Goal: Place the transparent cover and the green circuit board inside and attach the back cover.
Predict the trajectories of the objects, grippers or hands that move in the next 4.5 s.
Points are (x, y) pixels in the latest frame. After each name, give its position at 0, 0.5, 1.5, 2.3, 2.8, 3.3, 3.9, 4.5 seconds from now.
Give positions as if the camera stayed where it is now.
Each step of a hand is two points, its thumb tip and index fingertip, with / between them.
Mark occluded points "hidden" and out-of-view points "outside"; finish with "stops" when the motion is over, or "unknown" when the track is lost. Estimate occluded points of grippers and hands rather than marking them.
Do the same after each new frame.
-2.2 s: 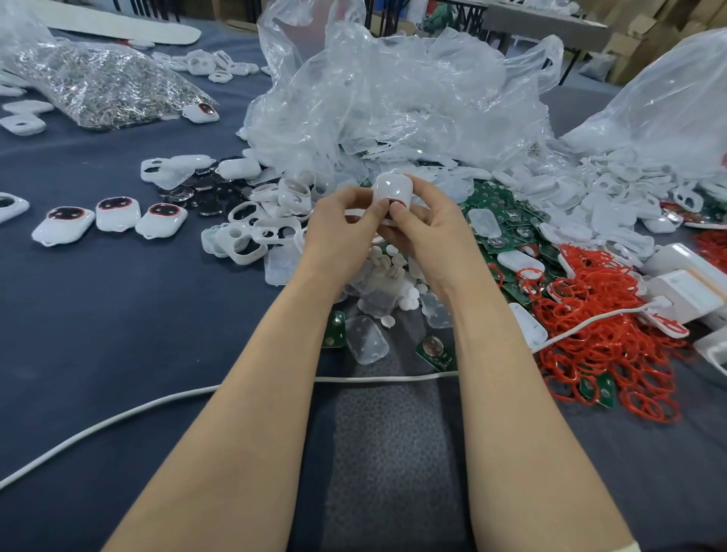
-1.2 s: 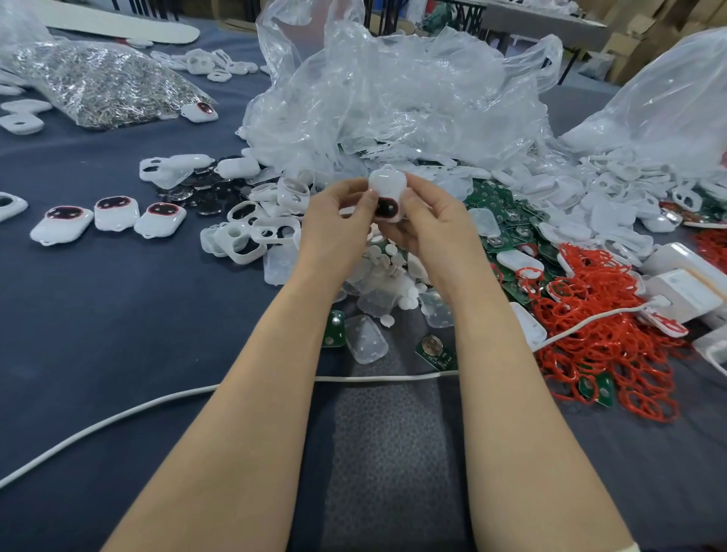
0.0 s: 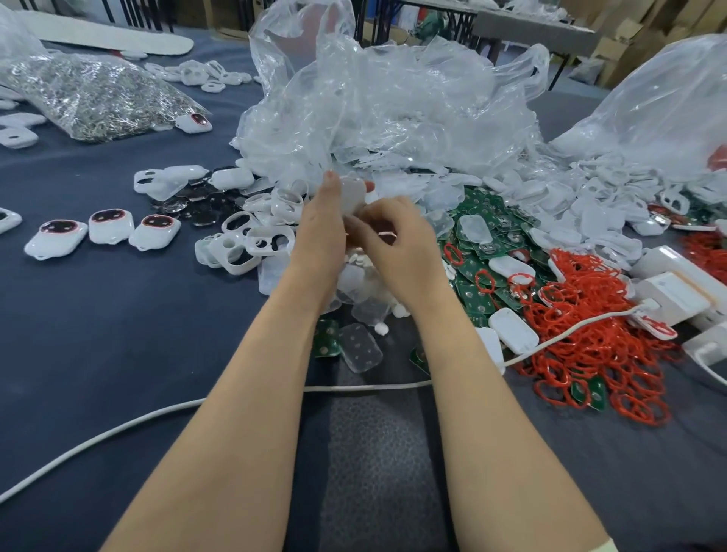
white casing with red-rimmed black face: (352, 199) (350, 210) (374, 196) (390, 208) (366, 201) (363, 206) (354, 217) (359, 208)
left hand: (327, 171)/(373, 190) (335, 180)/(372, 198) (358, 181)/(378, 178) (380, 202)/(390, 188) (354, 191)/(377, 181) (357, 194)/(378, 198) (344, 200)/(362, 211) (352, 204)/(377, 212)
right hand: (343, 221)/(349, 222) (364, 204)/(362, 194) (373, 192)/(373, 195) (386, 211)/(380, 205) (371, 198)/(371, 186) (376, 203)/(373, 188) (338, 224)/(355, 202) (362, 210)/(372, 196)

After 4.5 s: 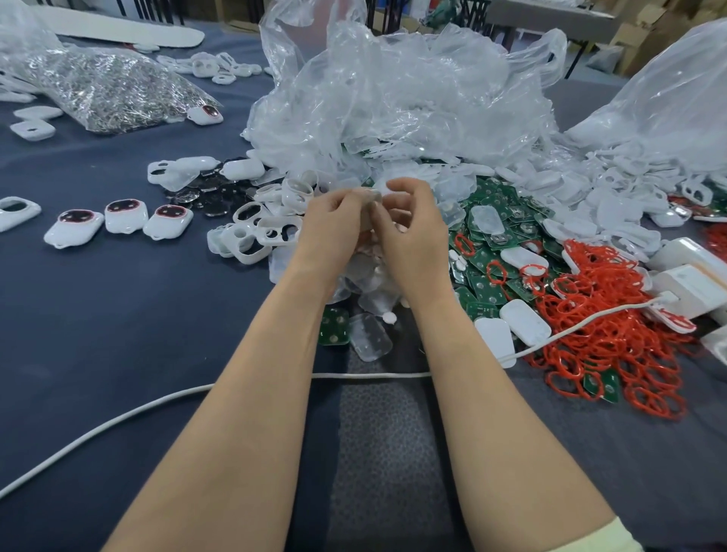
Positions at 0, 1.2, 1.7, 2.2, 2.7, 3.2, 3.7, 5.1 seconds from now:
white casing with red-rimmed black face: (370, 201) (378, 200) (381, 196) (377, 200) (382, 197) (382, 194) (388, 197) (397, 199)
left hand: (363, 197)/(388, 206) (366, 189)/(372, 166) (385, 196)/(385, 197) (376, 193)/(379, 203) (368, 186)/(379, 182) (369, 194)/(372, 188) (377, 198)/(381, 191) (382, 195)/(393, 183)
right hand: (373, 204)/(383, 189) (390, 207)/(392, 185) (396, 201)/(396, 178) (383, 211)/(383, 188) (384, 207)/(382, 197) (387, 209)/(381, 193) (390, 209)/(391, 200) (388, 190)/(392, 190)

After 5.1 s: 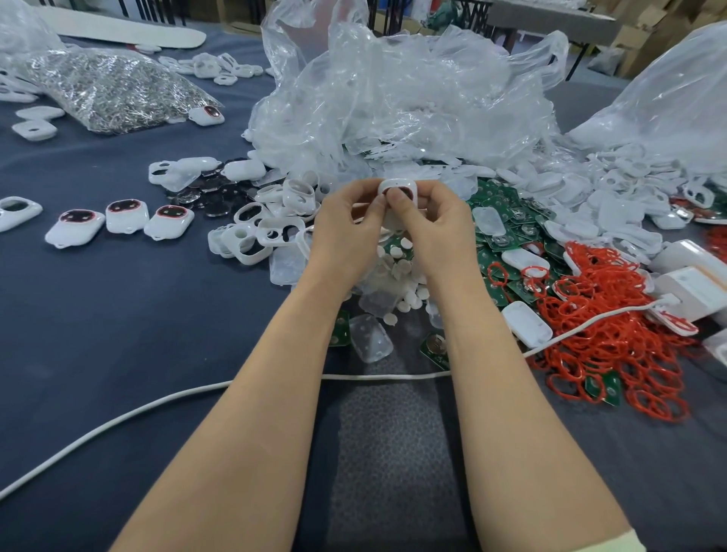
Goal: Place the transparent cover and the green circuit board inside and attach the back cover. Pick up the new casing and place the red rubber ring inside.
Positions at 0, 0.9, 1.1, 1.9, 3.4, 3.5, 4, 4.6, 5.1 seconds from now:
white casing with red-rimmed black face: (398, 199) (379, 179) (248, 122) (74, 114) (102, 143) stops
translucent plastic cover: hidden hidden hidden hidden (374, 193) (378, 187) (391, 187) (243, 168) (342, 183)
left hand: (382, 195)/(393, 183) (367, 185)/(371, 174) (238, 131)/(231, 114) (37, 113)/(45, 113) (268, 179)/(269, 164) (305, 169)/(311, 163) (383, 199)/(379, 188) (224, 166)/(222, 170) (335, 179)/(327, 154)
right hand: (388, 191)/(392, 191) (388, 168)/(383, 183) (260, 124)/(270, 133) (170, 128)/(152, 114) (384, 180)/(378, 177) (395, 180)/(391, 173) (402, 187)/(404, 187) (351, 176)/(354, 159) (395, 160)/(387, 160)

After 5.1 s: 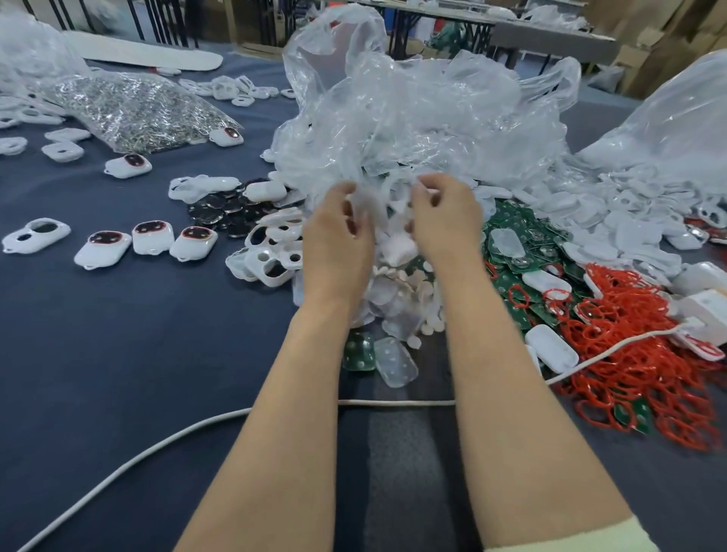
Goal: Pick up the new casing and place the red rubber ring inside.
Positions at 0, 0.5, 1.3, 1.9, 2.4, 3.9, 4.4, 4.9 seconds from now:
white casing shell with holes: (400, 191) (403, 217) (341, 212) (309, 199) (356, 222) (390, 229) (411, 228) (407, 225)
left hand: (359, 203)/(350, 178) (412, 210)/(408, 209) (356, 208)/(353, 202) (315, 192)/(319, 193) (357, 210)/(365, 209) (384, 206)/(399, 210) (425, 238)/(416, 196) (419, 239)/(400, 175)
right hand: (417, 184)/(408, 184) (416, 222)/(416, 233) (422, 244)/(413, 231) (340, 374)/(364, 334) (456, 231)/(455, 216) (449, 227)/(446, 233) (442, 215)/(446, 202) (428, 228)/(423, 224)

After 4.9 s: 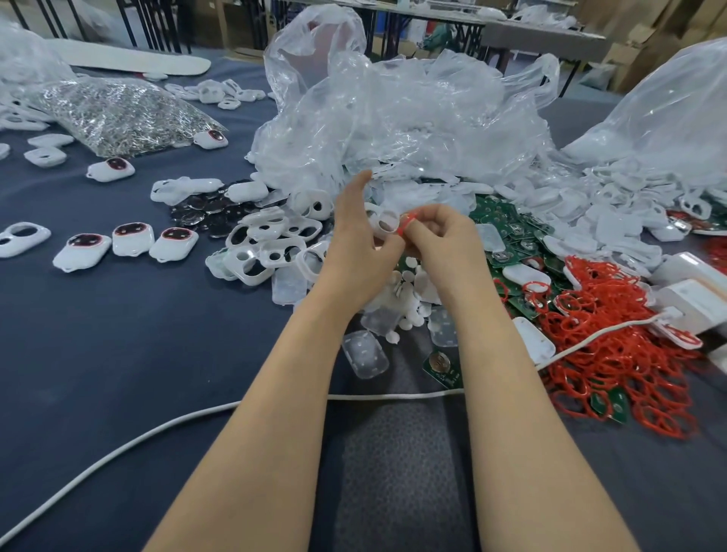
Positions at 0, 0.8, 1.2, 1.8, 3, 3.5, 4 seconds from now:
white casing shell with holes: (382, 221) (365, 225) (377, 215) (382, 208) (386, 211) (384, 211) (392, 206)
left hand: (394, 234)/(374, 171) (384, 220)/(347, 184) (392, 220)/(379, 213) (394, 217)/(396, 210) (390, 220)/(395, 210) (392, 226)/(387, 209) (396, 218)/(391, 209)
right hand: (403, 223)/(398, 219) (399, 223)/(407, 221) (406, 214)/(408, 210) (407, 209)/(403, 210) (412, 209)/(409, 211) (405, 211)/(406, 208) (412, 210)/(396, 213)

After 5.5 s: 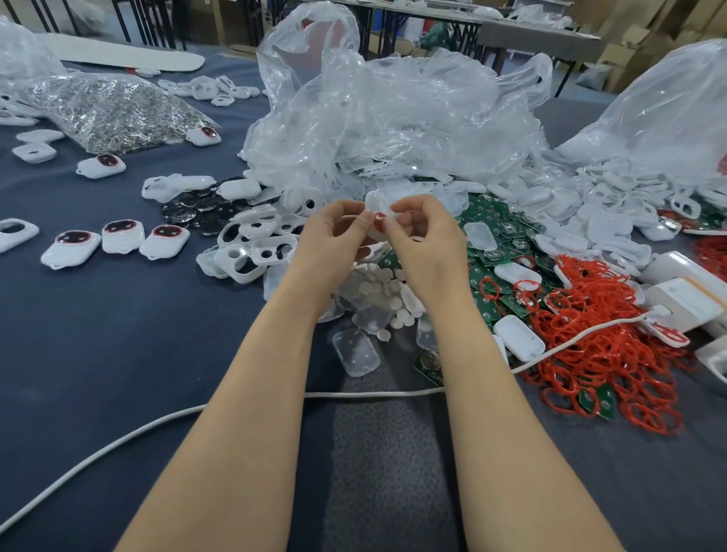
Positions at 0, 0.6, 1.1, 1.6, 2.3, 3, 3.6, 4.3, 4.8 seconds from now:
white casing shell with holes: (379, 212) (384, 219) (378, 212) (379, 210) (378, 209) (375, 212) (377, 212) (365, 204) (326, 205)
red rubber ring: (379, 222) (397, 234) (382, 225) (380, 220) (380, 222) (376, 222) (377, 223) (368, 217) (334, 214)
left hand: (370, 212)/(376, 213) (379, 221)/(379, 217) (371, 217)/(368, 211) (365, 212)/(370, 206) (381, 220)/(374, 208) (369, 218)/(368, 212) (366, 220)/(370, 214) (359, 205)/(370, 204) (327, 204)/(327, 201)
right hand: (383, 216)/(390, 211) (398, 227)/(398, 226) (388, 219)/(390, 220) (390, 217)/(394, 217) (390, 217)/(393, 220) (386, 217)/(391, 220) (384, 220)/(373, 223) (370, 224)/(352, 209) (373, 256)/(377, 257)

